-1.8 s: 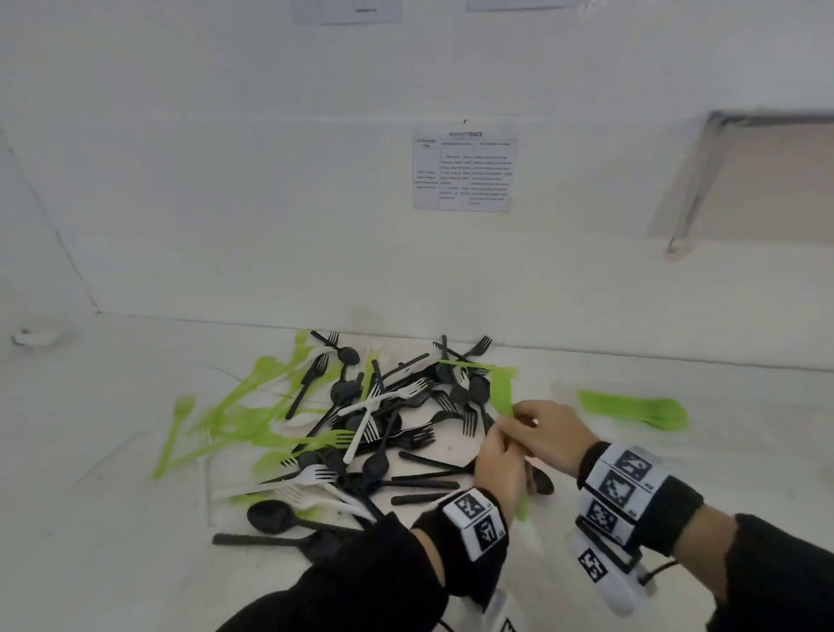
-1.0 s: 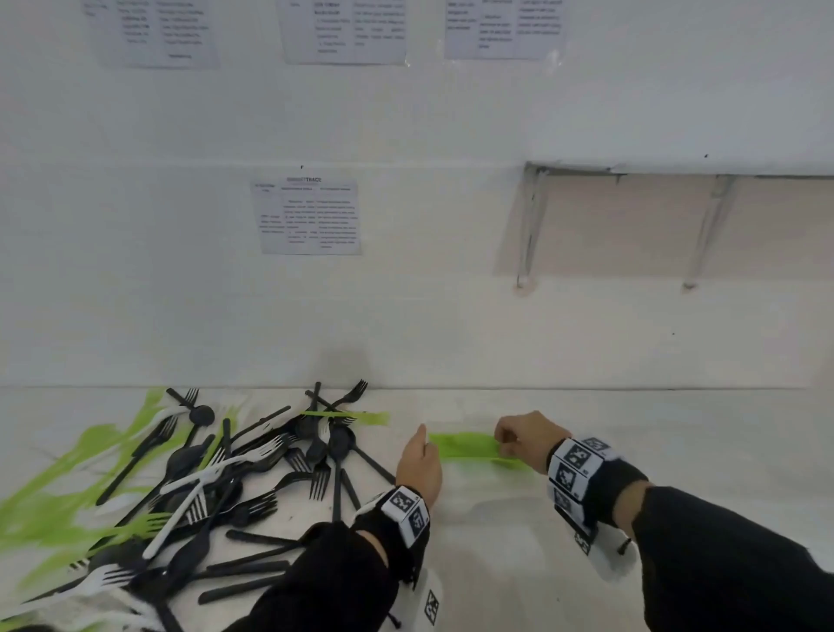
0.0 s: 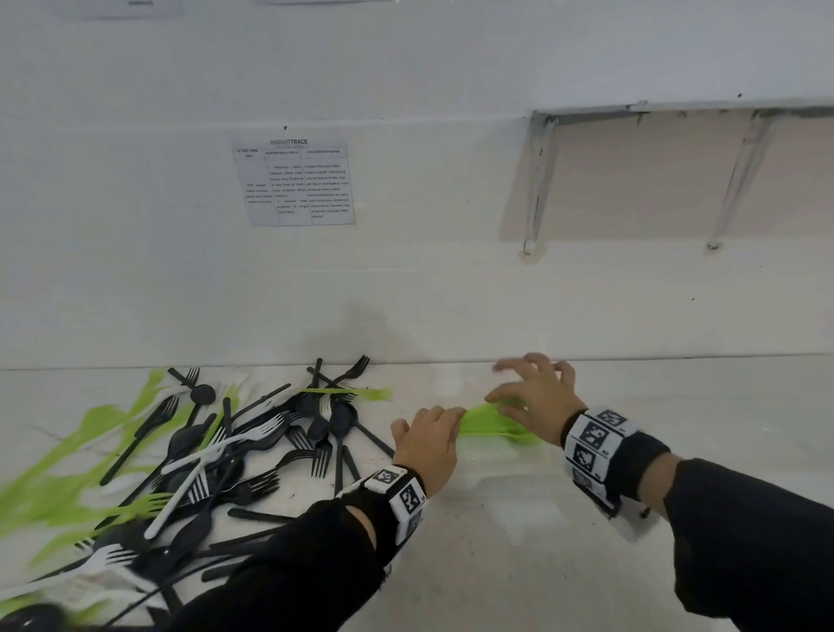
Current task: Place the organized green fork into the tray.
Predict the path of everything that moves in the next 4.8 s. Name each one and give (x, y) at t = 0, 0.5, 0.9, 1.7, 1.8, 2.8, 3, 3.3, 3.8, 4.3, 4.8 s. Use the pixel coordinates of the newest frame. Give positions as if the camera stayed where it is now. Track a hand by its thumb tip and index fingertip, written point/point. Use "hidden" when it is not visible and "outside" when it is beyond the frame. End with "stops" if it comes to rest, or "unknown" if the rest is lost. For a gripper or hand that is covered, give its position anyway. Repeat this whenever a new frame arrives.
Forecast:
left hand: (450, 416)/(463, 398) (451, 417)/(429, 394) (451, 419)/(428, 400) (452, 421)/(428, 402) (453, 421)/(429, 402) (454, 422)/(428, 402) (453, 422)/(429, 402) (453, 421)/(428, 401) (453, 421)/(428, 402) (451, 419)/(431, 402) (259, 432)/(273, 424)
right hand: (496, 404)/(482, 383) (507, 433)/(498, 427) (512, 431)/(498, 426) (515, 444)/(520, 409) (510, 440)/(522, 410) (515, 440)/(543, 400) (516, 439)/(538, 408) (512, 434)/(538, 407) (515, 430)/(540, 409) (527, 397)/(523, 392) (327, 429)/(329, 436)

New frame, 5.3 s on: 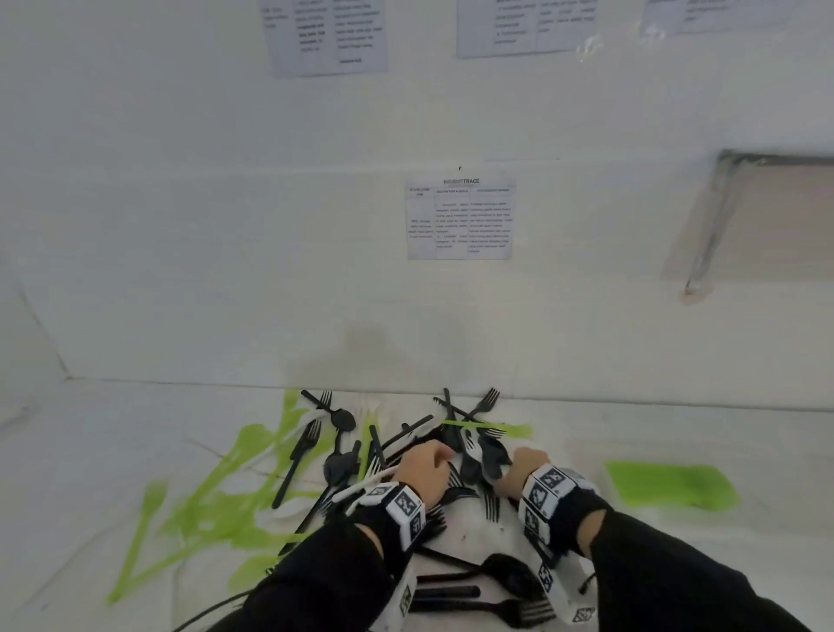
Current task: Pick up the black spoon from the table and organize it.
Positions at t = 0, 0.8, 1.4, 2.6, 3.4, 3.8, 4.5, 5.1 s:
bunch of black plastic cutlery: hidden hidden (445, 439) (376, 534) (384, 514) (410, 515) (364, 510) (279, 502)
black plastic spoon: hidden hidden hidden (551, 535) (510, 509) (459, 430) hidden hidden
left hand: (440, 455)/(451, 451) (472, 436)/(480, 436) (447, 439)/(464, 439) (382, 511)/(390, 518) (397, 503)/(404, 513) (420, 498)/(435, 504) (362, 499)/(386, 496) (283, 503)/(301, 491)
right hand: (497, 471)/(509, 470) (519, 472)/(539, 445) (454, 462)/(460, 442) (565, 512)/(556, 502) (499, 543)/(506, 508) (419, 436)/(447, 465) (363, 496)/(365, 504) (269, 488)/(286, 477)

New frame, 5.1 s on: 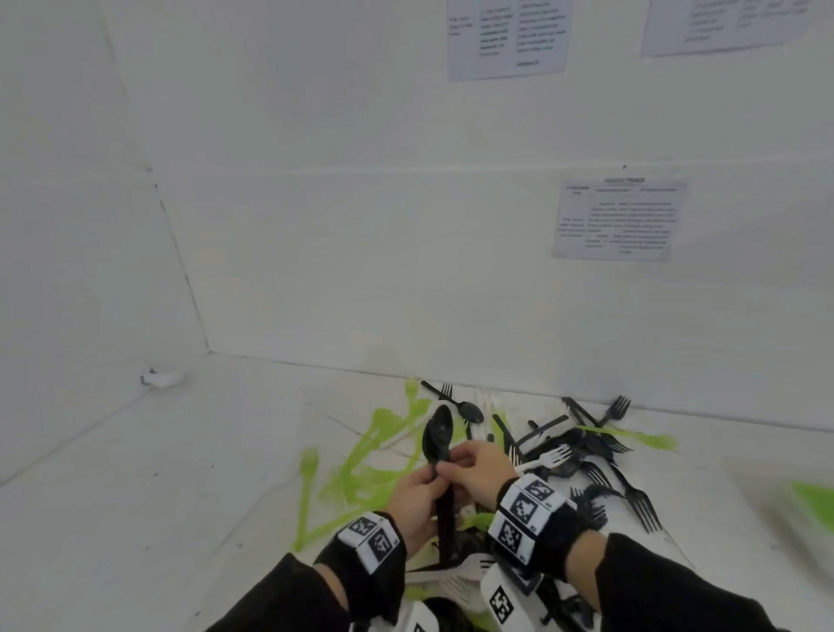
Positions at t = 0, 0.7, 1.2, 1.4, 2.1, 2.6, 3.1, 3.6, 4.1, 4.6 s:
bunch of black plastic cutlery: (443, 480) (421, 467) (429, 466) (433, 474) (436, 468) (435, 473) (432, 475) (434, 468) (435, 462) (420, 474)
black plastic spoon: (463, 471) (463, 471) (463, 471) (456, 469) (441, 461) (441, 455) hidden hidden hidden hidden
left hand: (448, 480)/(467, 471) (419, 455)/(434, 454) (426, 457)/(438, 456) (429, 466)/(442, 468) (429, 464)/(445, 456) (432, 474)/(444, 463) (426, 463)/(448, 464) (424, 458)/(442, 459) (433, 446)/(453, 448) (420, 453)/(434, 457)
right hand: (433, 465)/(443, 457) (455, 457)/(482, 450) (481, 416)/(477, 422) (446, 462)/(464, 467) (437, 450)/(446, 450) (425, 461)/(443, 457) (422, 479)/(432, 472) (431, 464)/(440, 469) (435, 455)/(442, 454) (439, 459)/(446, 471)

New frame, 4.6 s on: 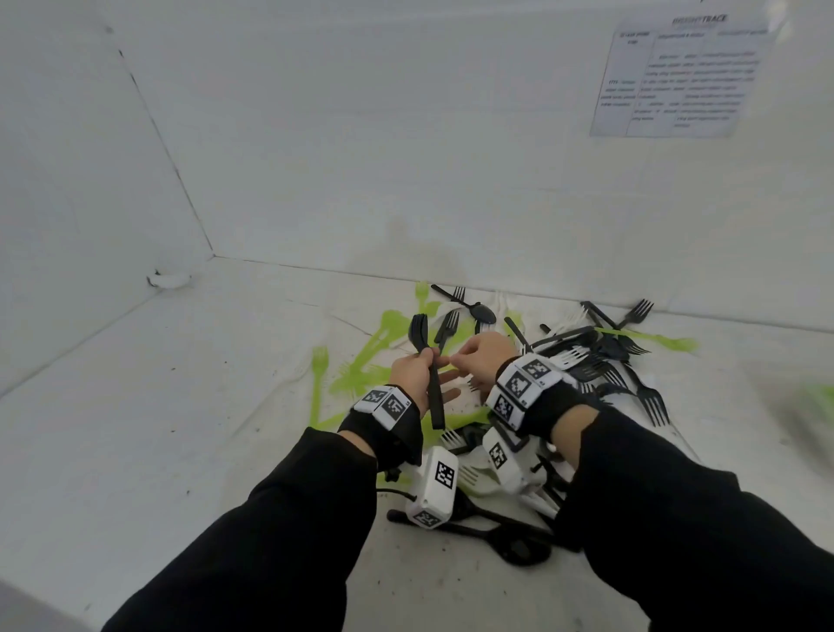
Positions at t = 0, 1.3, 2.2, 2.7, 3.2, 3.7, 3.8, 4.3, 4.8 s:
bunch of black plastic cutlery: (430, 371) (426, 359) (411, 349) (458, 361) (472, 374) (486, 381) (488, 380) (484, 377) (483, 385)
black plastic spoon: (481, 318) (466, 296) (499, 282) (493, 313) (477, 348) hidden hidden hidden hidden
left hand: (430, 352)/(445, 355) (428, 341)/(438, 343) (417, 336)/(421, 332) (459, 349)/(469, 349) (469, 369)/(485, 363) (486, 364)/(509, 366) (487, 364)/(509, 364) (490, 356)/(502, 367) (489, 361)/(495, 373)
right hand: (451, 357)/(456, 369) (470, 293)/(470, 296) (504, 283)/(489, 286) (492, 323)/(488, 322) (469, 360)/(476, 370) (484, 372)/(486, 375) (488, 371)/(499, 370) (538, 345)/(538, 358) (620, 335)/(605, 328)

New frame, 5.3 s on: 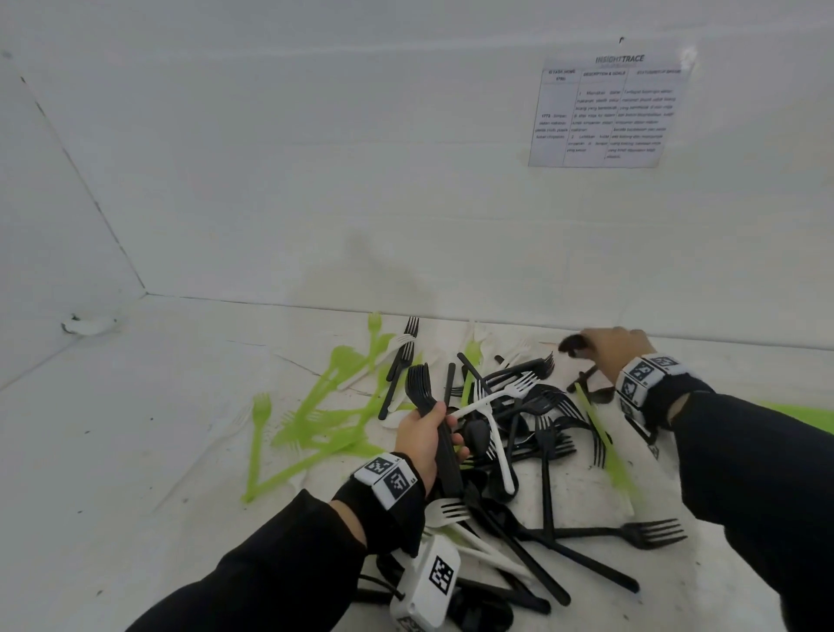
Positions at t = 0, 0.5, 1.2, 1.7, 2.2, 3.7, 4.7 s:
bunch of black plastic cutlery: (437, 430) (424, 431) (413, 448) (422, 449) (418, 452) (454, 444) (495, 471)
black plastic spoon: (584, 345) (524, 380) (487, 410) (490, 376) (512, 430) (476, 414) hidden
left hand: (443, 405)/(447, 415) (430, 405)/(433, 416) (418, 418)/(422, 429) (426, 420)/(429, 431) (423, 424)/(426, 434) (454, 428)/(473, 426) (499, 454)/(510, 446)
right hand: (576, 345)/(581, 343) (511, 395)/(513, 392) (491, 407)/(463, 400) (479, 380)/(480, 386) (519, 451)/(502, 432) (462, 432)/(452, 434) (502, 460)/(496, 445)

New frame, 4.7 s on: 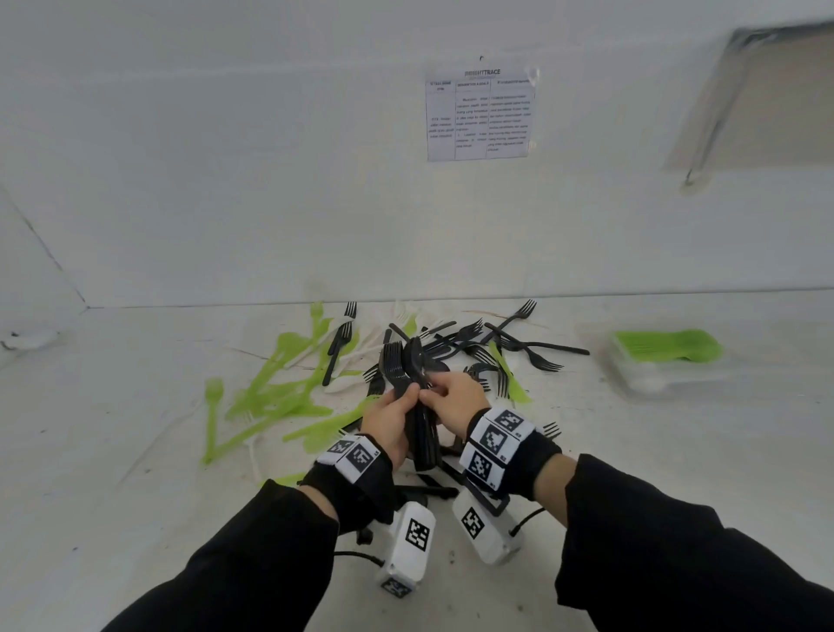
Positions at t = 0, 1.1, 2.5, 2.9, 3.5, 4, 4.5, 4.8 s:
bunch of black plastic cutlery: (414, 404) (395, 404) (389, 409) (376, 397) (328, 405) (288, 400) (286, 398) (290, 409)
black plastic spoon: hidden hidden hidden hidden (430, 434) (382, 463) (383, 431) (374, 491)
black plastic spoon: hidden hidden hidden hidden (384, 490) (384, 490) (389, 434) (399, 498)
left hand: (415, 390)/(426, 385) (394, 388)/(408, 383) (392, 388)/(407, 382) (376, 375)/(391, 373) (342, 385)/(343, 383) (303, 384)/(299, 376) (301, 386)/(298, 378) (305, 397)/(301, 389)
right hand: (417, 393)/(414, 385) (396, 398)/(390, 393) (392, 409)/(386, 401) (384, 401)/(371, 390) (427, 433)/(436, 425) (375, 477)/(383, 478) (376, 430)/(382, 425) (376, 526)/(372, 489)

